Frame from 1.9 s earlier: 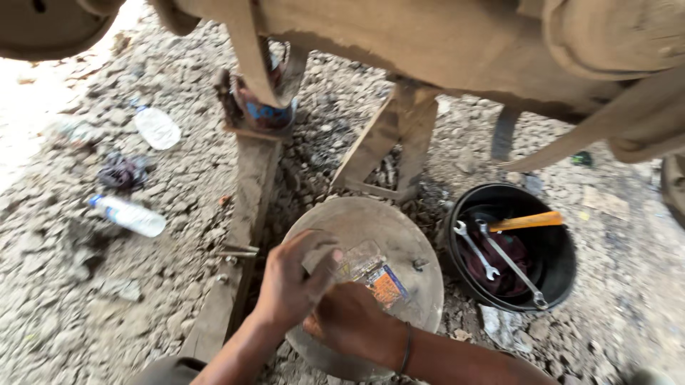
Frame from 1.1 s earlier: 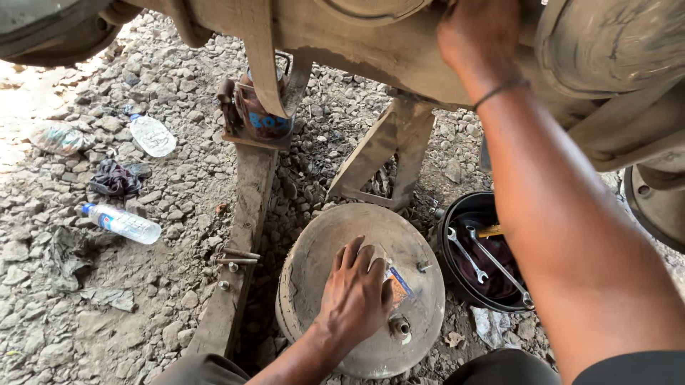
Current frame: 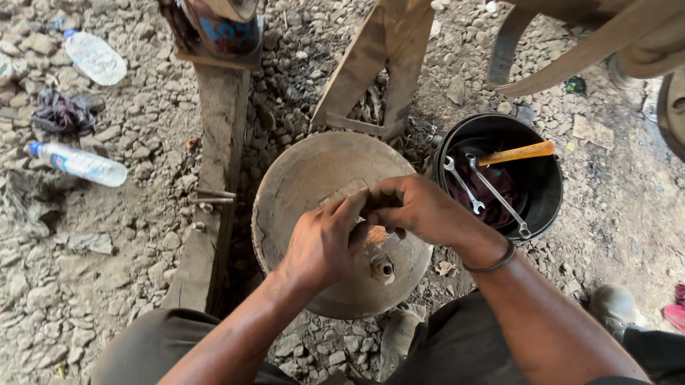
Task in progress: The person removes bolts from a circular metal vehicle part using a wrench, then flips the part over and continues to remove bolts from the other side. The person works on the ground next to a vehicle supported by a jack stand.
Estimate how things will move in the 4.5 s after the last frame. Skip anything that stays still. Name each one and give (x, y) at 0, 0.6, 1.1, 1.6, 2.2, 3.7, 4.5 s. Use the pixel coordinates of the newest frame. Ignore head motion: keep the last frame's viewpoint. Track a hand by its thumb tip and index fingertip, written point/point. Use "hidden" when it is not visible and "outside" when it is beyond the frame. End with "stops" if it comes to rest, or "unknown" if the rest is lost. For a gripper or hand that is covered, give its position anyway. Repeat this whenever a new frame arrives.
metal sleeve nut: hidden (365, 217) (365, 214) (357, 216) (363, 219) (336, 234) (320, 248)
left hand: (369, 226)/(365, 198) (357, 229)/(365, 203) (359, 230)/(366, 203) (357, 230)/(350, 209) (363, 239)/(356, 210) (332, 256)/(331, 231) (314, 267)/(329, 240)
right hand: (372, 217)/(368, 214) (429, 202)/(423, 195) (418, 213)/(420, 203) (411, 212)/(419, 201) (415, 200)/(427, 193) (413, 202)/(436, 200) (418, 212)/(438, 201)

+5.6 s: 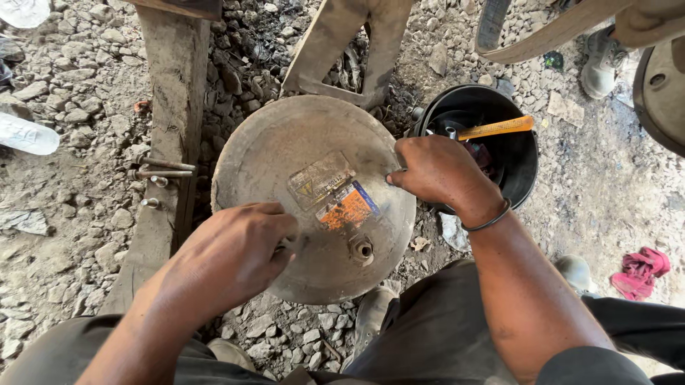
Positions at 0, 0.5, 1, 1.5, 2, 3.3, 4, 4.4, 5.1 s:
left hand: (289, 252)/(290, 242) (279, 253)/(291, 246) (276, 256)/(266, 241) (264, 253)/(284, 249) (282, 256)/(264, 241) (274, 241)/(285, 248) (277, 254)/(287, 247) (271, 242)/(283, 242) (288, 253)/(260, 238)

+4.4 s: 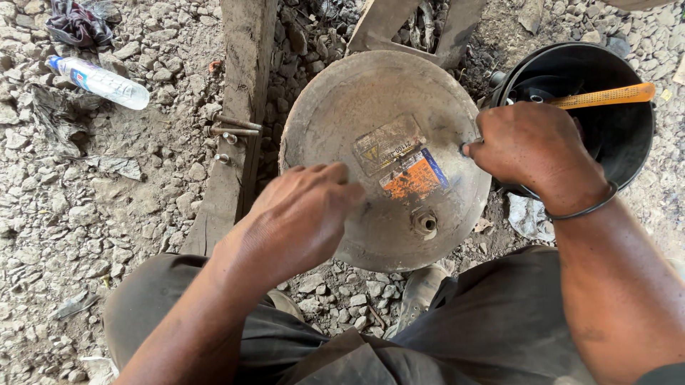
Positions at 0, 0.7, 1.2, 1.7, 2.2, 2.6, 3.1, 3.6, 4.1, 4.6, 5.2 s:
left hand: (337, 204)/(349, 205) (352, 217)/(325, 199) (345, 218)/(329, 210) (340, 208)/(334, 212) (337, 208)/(325, 214) (348, 218)/(323, 215) (333, 212)/(321, 213) (340, 204)/(329, 213) (340, 208)/(326, 216) (355, 222)/(325, 218) (388, 209)/(368, 186)
right hand: (470, 152)/(496, 143) (463, 149)/(493, 145) (465, 154)/(490, 143) (463, 155)/(495, 145) (462, 144)/(493, 151) (463, 152)/(492, 147) (460, 148)/(492, 150) (475, 161)/(489, 142) (472, 159)/(498, 144) (547, 66)/(562, 83) (618, 81)/(614, 94)

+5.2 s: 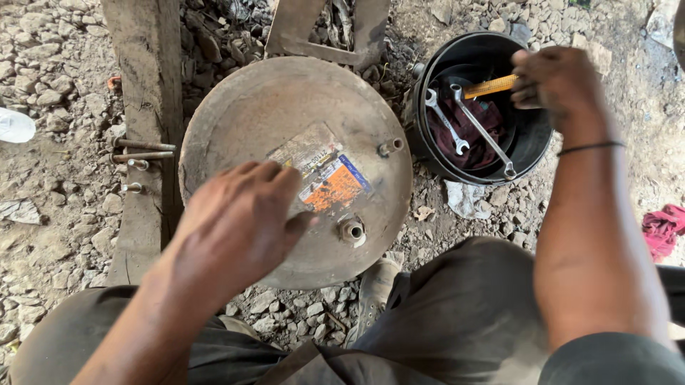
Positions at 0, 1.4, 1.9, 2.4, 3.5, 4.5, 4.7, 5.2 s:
long steel ring wrench: (483, 130) (476, 143) (533, 127) (488, 121) (444, 221) (322, 167) (307, 84) (423, 30)
left hand: (311, 221)/(285, 200) (395, 133)/(393, 119) (393, 118)/(389, 121) (399, 135)/(395, 133) (408, 133)/(403, 130) (252, 200)/(262, 184) (237, 32)/(232, 25) (455, 71)/(417, 10)
right hand: (518, 65)/(518, 77) (490, 181)/(488, 177) (519, 123)/(495, 139) (484, 110)/(471, 110) (449, 275)/(470, 290) (331, 222)/(339, 226) (412, 158)/(409, 167) (476, 129)/(475, 138)

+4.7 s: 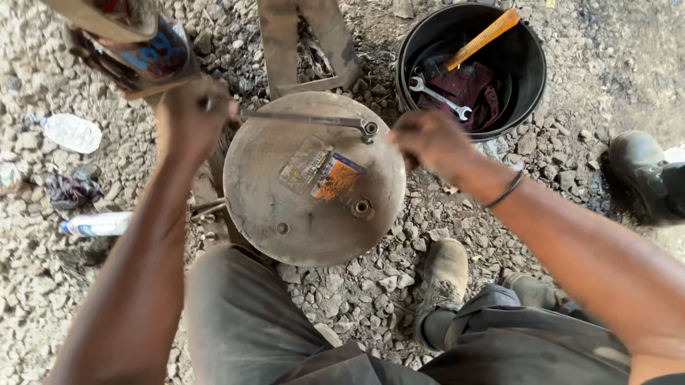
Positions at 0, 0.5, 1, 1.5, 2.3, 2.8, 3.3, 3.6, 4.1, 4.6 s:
long steel ring wrench: (294, 118) (370, 39) (428, 142) (401, 214) (299, 95) (297, 98) (399, 55) (460, 129) (386, 216) (317, 176)
metal sleeve nut: (369, 129) (382, 132) (394, 135) (373, 133) (369, 128) (370, 130) (375, 129) (377, 130) (376, 133) hidden
left hand: (231, 103)/(227, 99) (409, 58)/(359, 27) (489, 178)/(473, 140) (417, 236)/(401, 199) (315, 55)/(292, 55) (293, 94)/(282, 109) (392, 81)/(388, 47) (445, 128)/(433, 129) (376, 236)/(392, 215) (286, 197)/(293, 161)
right hand: (390, 140)/(393, 149) (430, 96)/(433, 103) (433, 81)/(436, 88) (384, 141)/(389, 147) (380, 151)/(380, 124) (380, 151)/(379, 131) (425, 101)/(417, 101) (439, 80)/(432, 81) (382, 154)/(375, 117) (366, 146)/(373, 129)

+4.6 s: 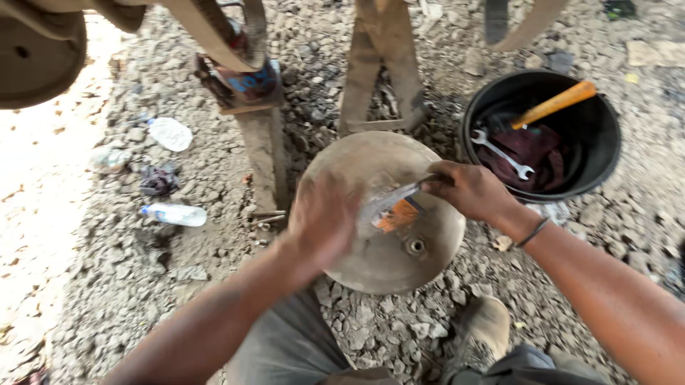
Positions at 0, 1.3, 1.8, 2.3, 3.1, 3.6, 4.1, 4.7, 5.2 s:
long steel ring wrench: (375, 207) (526, 146) (450, 241) (416, 236) (377, 172) (439, 112) (526, 142) (479, 256) (405, 231)
left hand: (344, 222)/(356, 190) (515, 163)/(511, 152) (439, 289)/(453, 277) (371, 288)/(372, 264) (332, 171)/(345, 173) (446, 117)/(431, 109) (497, 165)/(497, 165) (461, 257)/(475, 248) (366, 284)/(386, 270)
right hand: (425, 189)/(433, 174) (510, 150)/(511, 148) (455, 189)/(451, 165) (444, 188)/(443, 170) (433, 173)/(452, 176) (439, 206)/(453, 177) (493, 162)/(499, 156) (468, 196)/(462, 174) (444, 196)/(451, 180)

